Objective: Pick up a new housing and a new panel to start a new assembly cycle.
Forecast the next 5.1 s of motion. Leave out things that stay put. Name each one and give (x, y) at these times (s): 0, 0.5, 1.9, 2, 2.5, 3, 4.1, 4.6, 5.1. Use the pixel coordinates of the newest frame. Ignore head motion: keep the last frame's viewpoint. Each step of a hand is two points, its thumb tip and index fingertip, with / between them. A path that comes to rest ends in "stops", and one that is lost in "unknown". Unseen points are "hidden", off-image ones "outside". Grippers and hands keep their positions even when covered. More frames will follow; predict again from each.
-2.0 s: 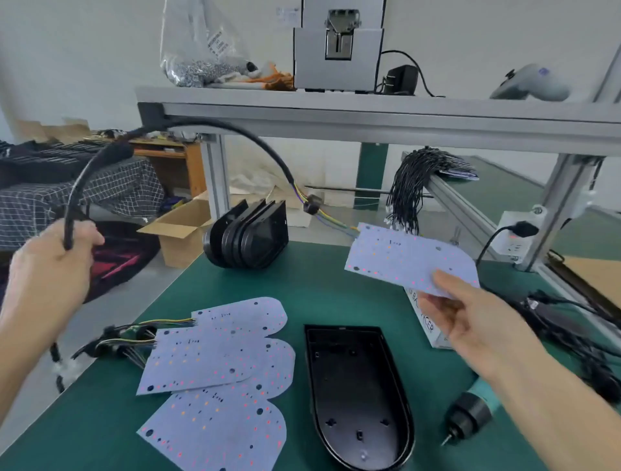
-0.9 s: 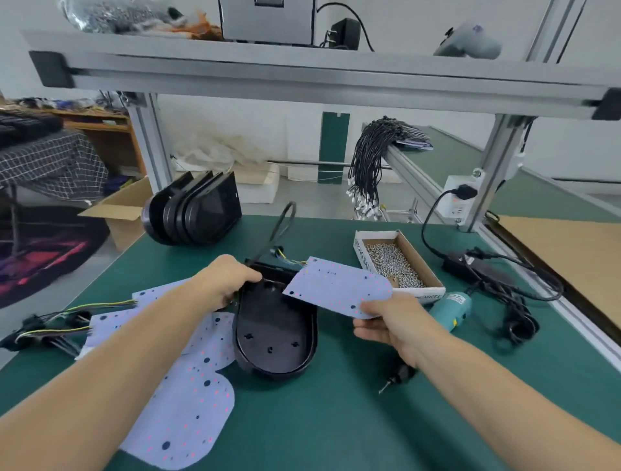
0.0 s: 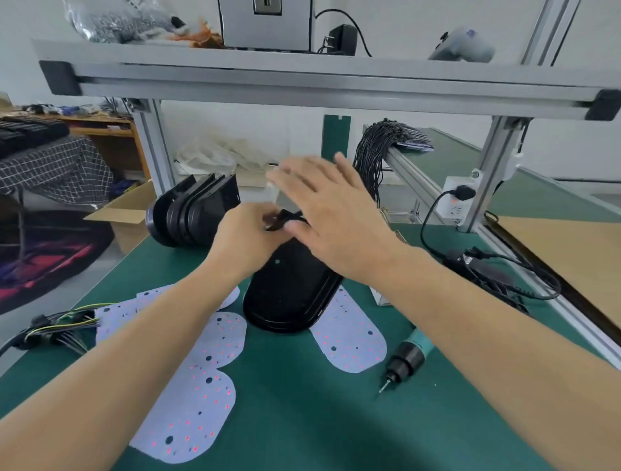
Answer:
black plastic housing: (293, 277) (268, 262) (292, 263) (295, 258) (262, 250) (263, 240) (296, 215) (281, 218) (289, 221)
white LED panel with black cable: (347, 330) (347, 330) (347, 330) (347, 330) (347, 330) (347, 330) (347, 330) (328, 308) (351, 287)
left hand: (292, 224)/(287, 228) (259, 225)/(240, 232) (285, 239)/(286, 215) (293, 240)/(293, 214) (236, 227)/(234, 221) (237, 219)/(236, 215) (269, 200)/(266, 198) (254, 197)/(259, 191) (275, 198)/(276, 179)
right hand: (287, 216)/(272, 176) (409, 169)/(400, 164) (305, 239)/(316, 251) (297, 230)/(316, 253) (332, 282)/(331, 279) (353, 241)/(353, 240) (309, 313)/(329, 294) (350, 225)/(345, 223) (301, 212)/(308, 205)

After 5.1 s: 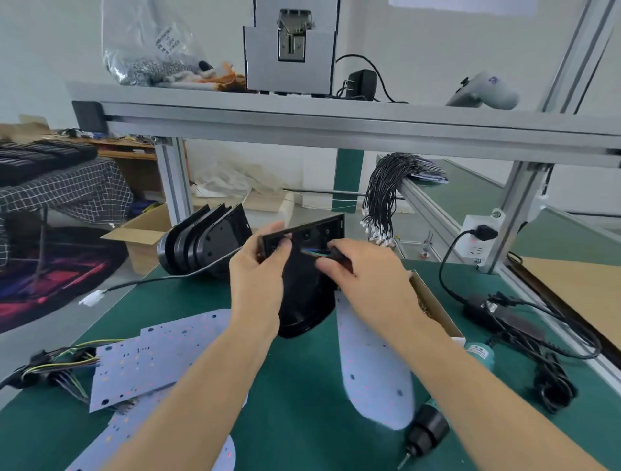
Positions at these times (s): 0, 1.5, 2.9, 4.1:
black plastic housing: (305, 279) (305, 280) (341, 290) (323, 305)
white LED panel with black cable: (374, 364) (341, 353) (363, 349) (348, 343)
left hand: (289, 240)/(292, 221) (298, 294)/(303, 239) (325, 258)/(334, 242) (308, 269)/(311, 264)
right hand: (316, 256)/(323, 247) (305, 248)/(305, 250) (331, 255)/(329, 267) (348, 316)/(350, 285)

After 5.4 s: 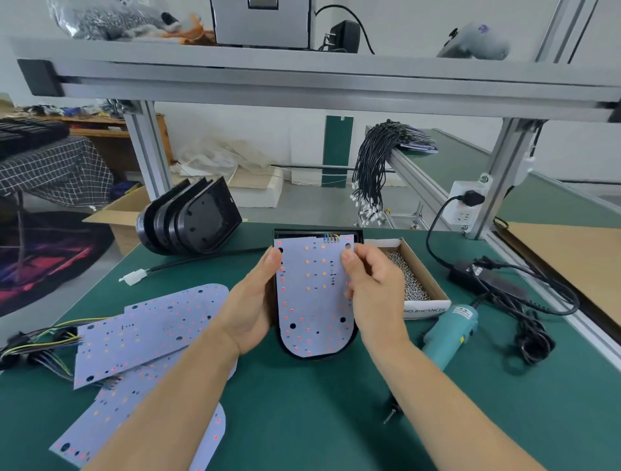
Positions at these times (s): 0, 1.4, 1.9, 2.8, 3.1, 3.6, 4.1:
black plastic housing: (316, 292) (315, 286) (311, 305) (313, 318) (318, 319) (326, 323) (323, 327)
white LED panel with black cable: (313, 294) (315, 288) (311, 304) (314, 317) (317, 317) (326, 322) (322, 325)
left hand: (280, 248)/(308, 249) (289, 238)/(303, 243) (303, 270)/(301, 259) (302, 273)/(310, 258) (305, 265)/(316, 259) (326, 275)/(330, 257) (327, 284)/(325, 269)
right hand: (346, 252)/(336, 254) (346, 248)/(340, 248) (329, 270)/(357, 246) (334, 253)/(307, 279) (328, 246)/(320, 246) (325, 241)/(321, 231) (327, 244)/(320, 230)

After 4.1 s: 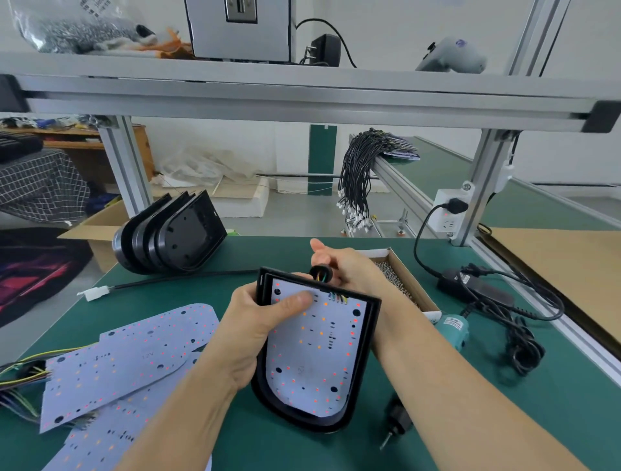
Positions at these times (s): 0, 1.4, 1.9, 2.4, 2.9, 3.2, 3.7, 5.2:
black plastic housing: (313, 348) (297, 341) (297, 344) (303, 331) (296, 329) (292, 344) (296, 340) (288, 348)
white LED panel with black cable: (312, 346) (297, 339) (298, 343) (303, 332) (296, 330) (293, 343) (297, 339) (289, 347)
left hand: (316, 304)/(314, 287) (271, 273)/(248, 303) (294, 288)/(275, 286) (296, 298)/(279, 282) (288, 298)/(282, 281) (293, 285)/(284, 277) (301, 280)/(285, 273) (291, 299)/(259, 302)
right hand: (315, 259)/(308, 244) (308, 283)/(307, 277) (311, 294)/(306, 286) (320, 284)/(312, 280) (314, 341)/(305, 325) (308, 317)/(309, 313) (314, 294)/(313, 298) (313, 325)/(308, 306)

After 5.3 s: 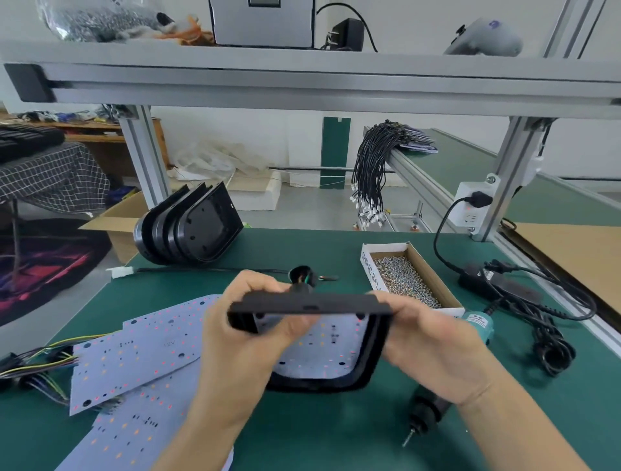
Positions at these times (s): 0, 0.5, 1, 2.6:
black plastic housing: (315, 338) (329, 346) (326, 355) (341, 379)
white LED panel with black cable: (317, 343) (329, 357) (331, 370) hidden
left hand: (317, 313)/(289, 299) (338, 339)/(323, 302) (335, 339)/(327, 306) (340, 377)/(319, 338)
right hand: (390, 310)/(340, 307) (322, 260)/(321, 270) (319, 250)/(318, 284) (342, 312)/(361, 341)

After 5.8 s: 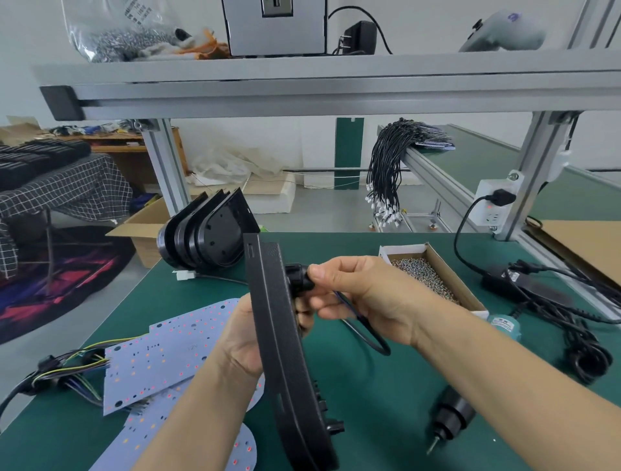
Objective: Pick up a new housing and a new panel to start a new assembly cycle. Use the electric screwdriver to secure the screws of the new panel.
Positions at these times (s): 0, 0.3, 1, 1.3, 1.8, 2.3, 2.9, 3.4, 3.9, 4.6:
black plastic housing: hidden hidden (290, 377) (306, 371) (304, 364) (323, 342) (340, 336) (339, 328) (347, 339) (351, 351)
white LED panel with black cable: hidden hidden hidden hidden (297, 366) (323, 342) (338, 342) (339, 327) (348, 338) (351, 355)
right hand: (310, 276)/(309, 286) (309, 290)/(314, 293) (311, 304)/(315, 308) (307, 302)/(315, 307) (311, 304)/(301, 300) (331, 294)/(323, 299) (346, 312)/(338, 288) (339, 295)/(333, 270) (352, 293)/(344, 277) (499, 342)/(527, 377)

